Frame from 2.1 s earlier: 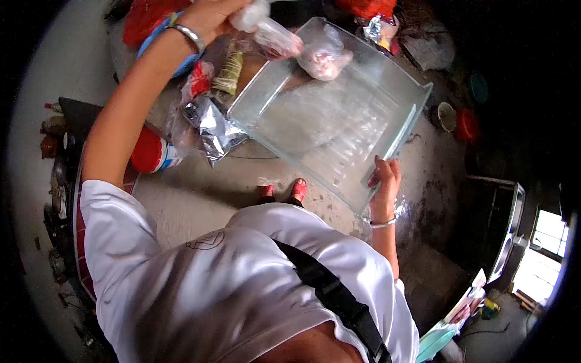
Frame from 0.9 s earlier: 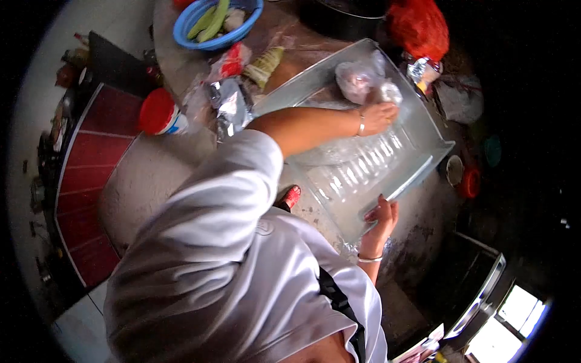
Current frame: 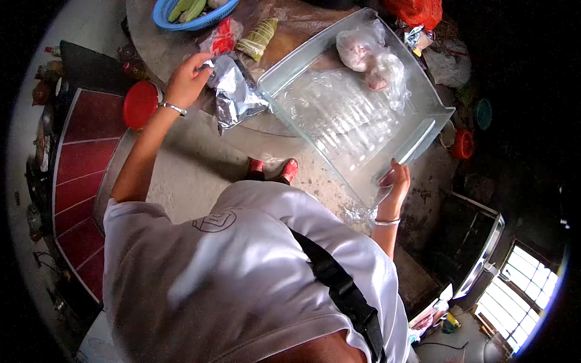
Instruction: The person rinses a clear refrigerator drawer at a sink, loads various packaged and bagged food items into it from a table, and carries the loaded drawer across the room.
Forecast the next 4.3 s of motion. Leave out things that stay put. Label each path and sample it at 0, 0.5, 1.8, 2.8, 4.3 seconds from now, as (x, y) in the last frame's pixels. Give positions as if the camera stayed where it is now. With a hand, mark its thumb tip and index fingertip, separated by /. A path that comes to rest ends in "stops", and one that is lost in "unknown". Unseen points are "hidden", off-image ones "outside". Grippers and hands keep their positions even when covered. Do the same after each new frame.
clear refrigerator drawer: (356, 104) (355, 109) (361, 105) (379, 100) (385, 98)
silver foil pouch: (234, 91) (234, 91) (231, 77) (361, 80) (363, 69)
left hand: (210, 70)/(211, 57) (229, 96)/(206, 75) (219, 74)/(217, 86) (370, 67)/(368, 68) (405, 60)/(417, 46)
right hand: (396, 162)/(396, 166) (394, 166)/(392, 170) (399, 165)/(398, 168) (404, 156)/(402, 158) (404, 152)/(404, 154)

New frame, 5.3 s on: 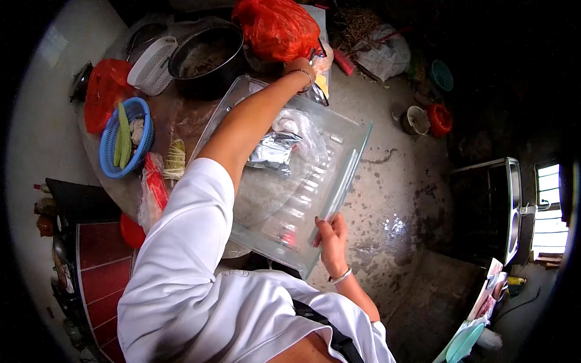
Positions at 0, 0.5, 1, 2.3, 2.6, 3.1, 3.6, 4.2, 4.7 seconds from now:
clear refrigerator drawer: (281, 172) (281, 178) (267, 188) (258, 199) (257, 201) (252, 206) (249, 200) (250, 198) (251, 193)
silver foil pouch: (317, 68) (320, 68) (278, 109) (264, 153) (255, 155) (249, 150) stops
leaf-wrapped rice dumpling: (175, 159) (175, 159) (175, 159) (175, 159) (175, 159) (175, 159) (175, 159) (175, 146) (235, 206)
clear and red plastic packet: (153, 186) (153, 186) (153, 186) (153, 186) (153, 186) (155, 198) (147, 191) (151, 179) (151, 179)
left hand: (308, 72)/(303, 70) (318, 49)/(313, 50) (275, 88)/(263, 90) (230, 190)/(254, 184) (224, 205)/(241, 190) (155, 224)/(138, 209) (152, 211)/(136, 199) (172, 165)/(159, 154) (204, 213)/(223, 204)
right hand: (319, 219)/(322, 220) (319, 220)/(322, 221) (317, 223)/(321, 225) (309, 239)/(314, 240) (306, 244)/(310, 245) (299, 247)/(304, 245) (297, 242)/(302, 245) (298, 232)/(303, 239) (304, 229)/(308, 230)

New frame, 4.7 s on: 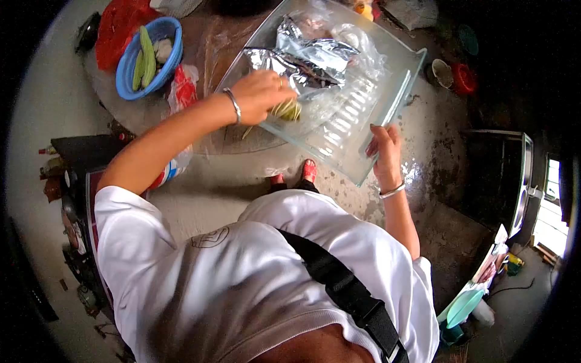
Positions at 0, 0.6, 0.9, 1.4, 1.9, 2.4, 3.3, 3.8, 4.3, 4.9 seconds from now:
clear refrigerator drawer: (320, 86) (328, 83) (340, 84) (308, 94) (312, 82) (321, 65) (310, 51) (311, 56) (321, 77) (340, 90)
leaf-wrapped rice dumpling: (287, 109) (248, 104) (242, 94) (232, 94) stops
clear and red plastic packet: (182, 89) (182, 89) (182, 89) (183, 104) (190, 118) (198, 95) (199, 91) (201, 96) (203, 125) (203, 128)
full red plastic bag: outside outside outside outside outside outside outside outside outside (308, 99)
left hand: (265, 104)/(291, 93) (242, 96)/(260, 90) (239, 85)/(257, 78) (227, 117)/(204, 106) (240, 119)/(237, 126) (253, 110)/(253, 118) (255, 94)/(257, 99) (257, 100)/(258, 104) (256, 123)/(250, 125) (256, 132)/(258, 133)
right hand: (375, 126)/(377, 130) (356, 135)/(359, 137) (350, 134)/(352, 140) (328, 141)/(332, 146) (399, 113)/(388, 119) (412, 79)/(404, 85) outside outside unknown

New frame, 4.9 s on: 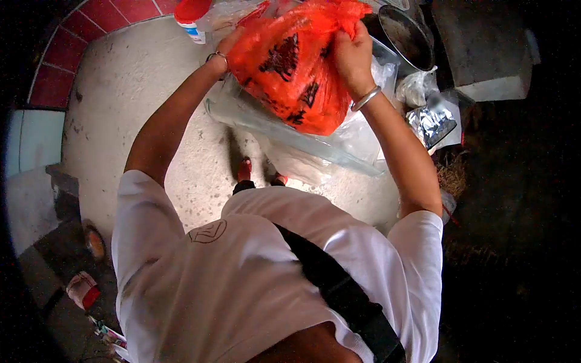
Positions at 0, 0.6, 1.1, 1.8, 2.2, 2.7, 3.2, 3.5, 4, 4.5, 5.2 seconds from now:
clear refrigerator drawer: (313, 104) (304, 93) (312, 81) (328, 77) (326, 77) (319, 82) (314, 83) (311, 77) (315, 72) (317, 72) (328, 76)
clear and red plastic packet: (241, 15) (245, 16) (252, 9) (288, 1) (289, 1) (272, 7) (255, 8) (253, 3) (262, 3) outside outside
full red plastic bag: (292, 71) (268, 87) (292, 85) (284, 90) stops
labeled silver foil pouch: (431, 123) (431, 123) (431, 123) (431, 123) (435, 114) (453, 117) (326, 27) (291, 24) (290, 23) (281, 17) (290, 20)
left hand: (247, 38)/(246, 42) (253, 40)/(245, 41) (255, 32)/(250, 30) (268, 25)/(265, 20) (269, 28)/(266, 19) (265, 31)/(261, 26) (256, 33)/(251, 32) (252, 30)/(251, 28) (261, 29)/(257, 25) (267, 29)/(255, 33) (285, 26)/(269, 26)
right hand: (338, 29)/(335, 16) (277, 78)/(266, 36) (250, 87)/(249, 69) (327, 70)/(324, 44) (445, 117)/(447, 128) (468, 127)/(469, 125) (370, 29)/(365, 30) (311, 30)/(318, 31) (273, 32)/(284, 8) (281, 33)/(292, 7) (325, 32)/(336, 10)

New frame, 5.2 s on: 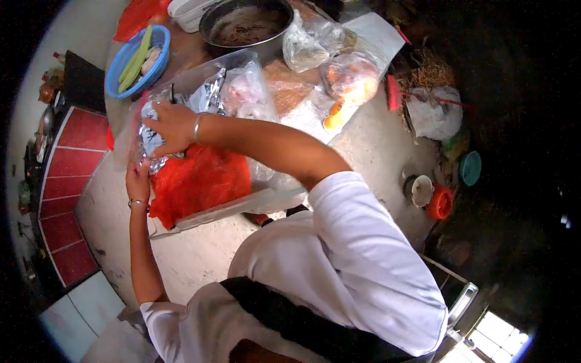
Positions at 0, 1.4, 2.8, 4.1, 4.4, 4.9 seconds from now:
clear refrigerator drawer: (213, 145) (218, 140) (216, 165) (218, 170) (216, 169) (213, 159)
clear and red plastic packet: (133, 127) (139, 120) (131, 160) (134, 162) (131, 156) (132, 146)
clear bag of pale food: (305, 45) (309, 35) (296, 103) (257, 179) (252, 181) (261, 171)
right hand: (156, 151)/(148, 118) (293, 49)/(312, 38) (286, 79)/(279, 77) (242, 180)/(219, 176) (238, 183)/(216, 174) (258, 185)/(255, 180)

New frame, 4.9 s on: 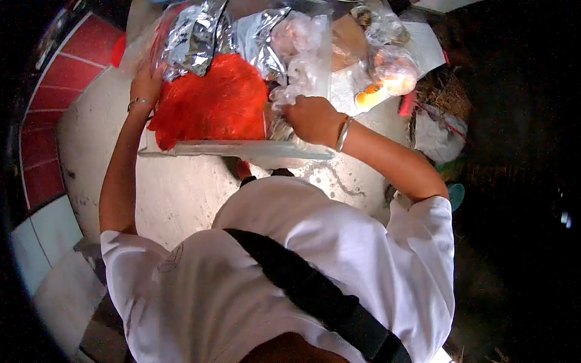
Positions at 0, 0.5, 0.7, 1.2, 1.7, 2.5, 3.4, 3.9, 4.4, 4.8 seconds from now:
clear refrigerator drawer: (241, 86) (241, 77) (244, 73) (245, 71) (246, 72) (234, 87) stops
clear and red plastic packet: (153, 44) (160, 29) (161, 26) (172, 20) (170, 26) (147, 53) (141, 53) stops
clear bag of brownish food: (381, 25) (381, 25) (381, 25) (366, 16) (389, 22) (337, 16) (246, 42) (244, 42) (255, 38) (260, 42)
left hand: (161, 65)/(153, 58) (161, 63)/(153, 60) (166, 57)/(157, 55) (169, 55)/(160, 66) (171, 54)/(166, 60) (160, 70)/(153, 69) (156, 72)/(148, 74) (157, 74)/(148, 76) (155, 70)/(146, 71) (156, 72)/(148, 76)
right hand: (296, 123)/(292, 118) (323, 73)/(321, 67) (373, 28)/(386, 20) (382, 13)/(389, 12) (414, 6)/(417, 1) outside (235, 67)/(221, 39) (230, 63)/(223, 32) (231, 45)/(224, 13) (261, 18)/(257, 1)

